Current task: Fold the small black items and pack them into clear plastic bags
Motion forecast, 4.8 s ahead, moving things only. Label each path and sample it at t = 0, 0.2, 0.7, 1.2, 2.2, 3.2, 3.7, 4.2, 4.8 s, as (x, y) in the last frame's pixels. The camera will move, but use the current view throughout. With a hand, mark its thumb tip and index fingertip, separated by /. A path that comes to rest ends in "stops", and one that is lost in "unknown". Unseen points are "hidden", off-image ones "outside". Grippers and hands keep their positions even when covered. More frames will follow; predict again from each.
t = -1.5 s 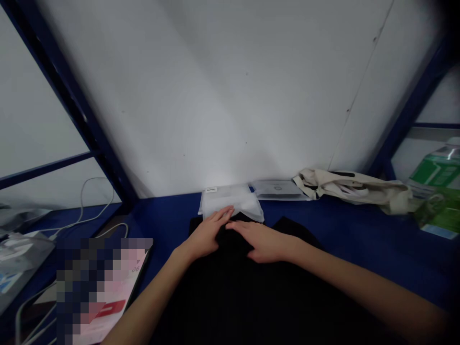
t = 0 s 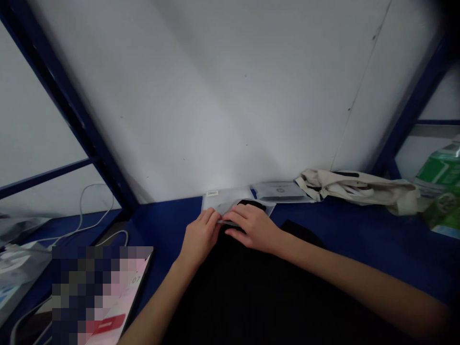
frosted clear plastic bag: (241, 208) (243, 209) (240, 208) (240, 207) (276, 187) (282, 184) stops
small black garment: hidden hidden hidden (264, 291) (264, 291) (264, 291) (261, 296) (259, 300) (253, 268)
left hand: (219, 221)/(220, 223) (218, 221)/(222, 226) (220, 218)/(220, 226) (212, 215)/(213, 219) (241, 253)/(245, 235) (237, 294)/(241, 253) unknown
right hand: (227, 231)/(224, 223) (222, 225)/(223, 225) (234, 219)/(235, 217) (272, 204)/(271, 202) (294, 187)/(280, 179) outside unknown

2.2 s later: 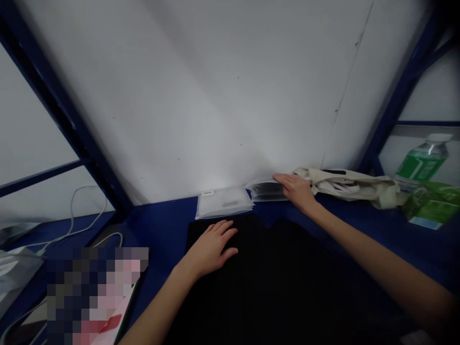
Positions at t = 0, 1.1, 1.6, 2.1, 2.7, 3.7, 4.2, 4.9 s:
small black garment: (255, 283) (255, 283) (254, 287) (253, 292) (248, 264) (260, 255) (262, 252) (244, 250)
left hand: (236, 249)/(240, 232) (232, 287)/(236, 249) unknown
right hand: (286, 184)/(273, 178) (355, 340)/(340, 330) unknown

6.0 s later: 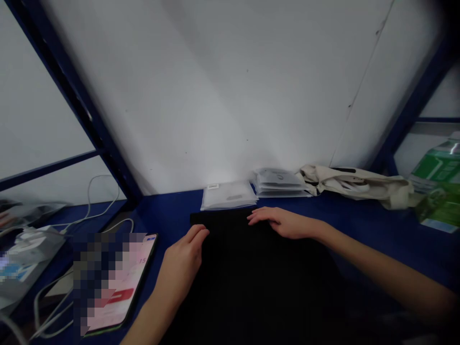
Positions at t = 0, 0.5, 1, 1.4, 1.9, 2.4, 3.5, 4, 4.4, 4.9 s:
small black garment: (230, 244) (252, 225) (261, 225) (268, 222) (284, 187) (295, 182) (236, 238) (237, 240) (239, 232) (241, 219)
frosted clear plastic bag: (229, 196) (229, 196) (229, 196) (229, 196) (232, 193) (232, 192) (235, 209) (236, 211) (235, 211) (239, 209)
left hand: (199, 241)/(210, 233) (265, 251)/(271, 243) (269, 244)/(273, 242) (265, 225)/(274, 210) (225, 201)/(228, 198) (221, 199)/(226, 197) (219, 240)/(242, 215) (219, 244)/(252, 217) (227, 235)/(248, 214) (216, 224)/(226, 212)
right hand: (273, 224)/(249, 225) (273, 232)/(258, 227) (280, 227)/(262, 209) (268, 220)/(257, 210) (285, 186)/(286, 178) (295, 181)/(299, 174) (263, 264)/(232, 240) (239, 237)/(228, 226) (227, 225)/(224, 224) (242, 216)/(232, 207)

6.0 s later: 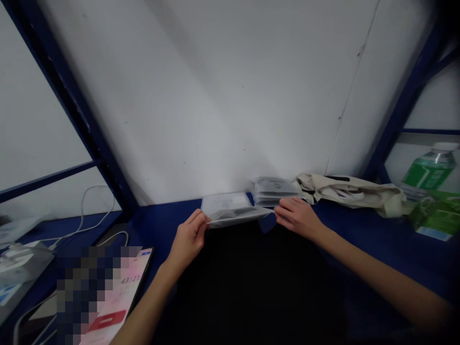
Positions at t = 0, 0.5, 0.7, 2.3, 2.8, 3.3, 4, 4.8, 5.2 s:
frosted clear plastic bag: (239, 217) (239, 225) (238, 218) (277, 190) stops
small black garment: (255, 287) (255, 287) (255, 287) (255, 287) (254, 293) (254, 299) (245, 262) (257, 255) (240, 252)
left hand: (206, 221)/(210, 230) (219, 237)/(228, 233) (213, 231)/(213, 218) unknown
right hand: (277, 212)/(276, 215) (258, 233)/(243, 214) (266, 221)/(247, 208) unknown

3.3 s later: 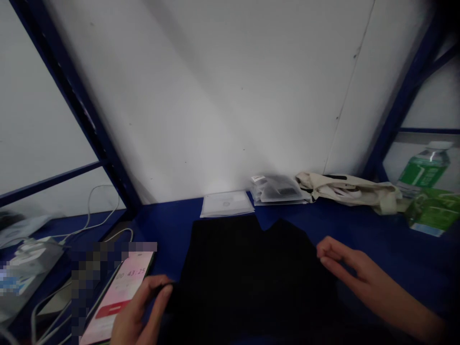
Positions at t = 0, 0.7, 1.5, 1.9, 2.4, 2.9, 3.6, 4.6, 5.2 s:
small black garment: (250, 286) (244, 255) (255, 249) (239, 244) (228, 250) (221, 251) (236, 220) (249, 232) (252, 239)
left hand: (174, 289)/(171, 283) (198, 216)/(192, 218) (267, 249)/(263, 229) (238, 219)/(246, 222) (224, 238)/(224, 229) (189, 261)/(205, 254) (241, 252)/(249, 243) (235, 219)/(237, 211) (210, 208)/(218, 204)
right hand: (319, 256)/(323, 265) (275, 212)/(277, 213) (295, 218)/(306, 224) (245, 213)/(253, 216) (238, 244)/(229, 236) (243, 253)/(229, 242) (266, 242)/(243, 239) (260, 235)/(250, 226) (260, 244)/(246, 233)

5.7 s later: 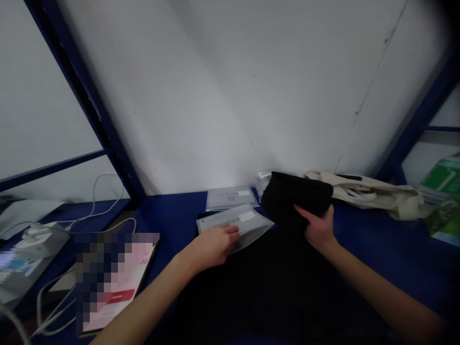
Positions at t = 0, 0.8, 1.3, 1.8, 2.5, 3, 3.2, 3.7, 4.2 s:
small black garment: (295, 198) (242, 251) (238, 253) (247, 238) (261, 214) hidden hidden hidden hidden
frosted clear plastic bag: (234, 226) (229, 223) (233, 220) (235, 212) (257, 217) (239, 213) (241, 214) (252, 234) (293, 171)
left hand: (229, 244)/(238, 247) (219, 250)/(243, 222) (220, 256)/(254, 229) (232, 249)/(244, 217) (229, 236)/(235, 239) (213, 217)/(216, 223) (210, 215)/(213, 221) (237, 250)/(242, 239) (230, 233)/(230, 209)
right hand: (296, 205)/(298, 197) (267, 269)/(231, 249) (244, 250)/(229, 241) unknown

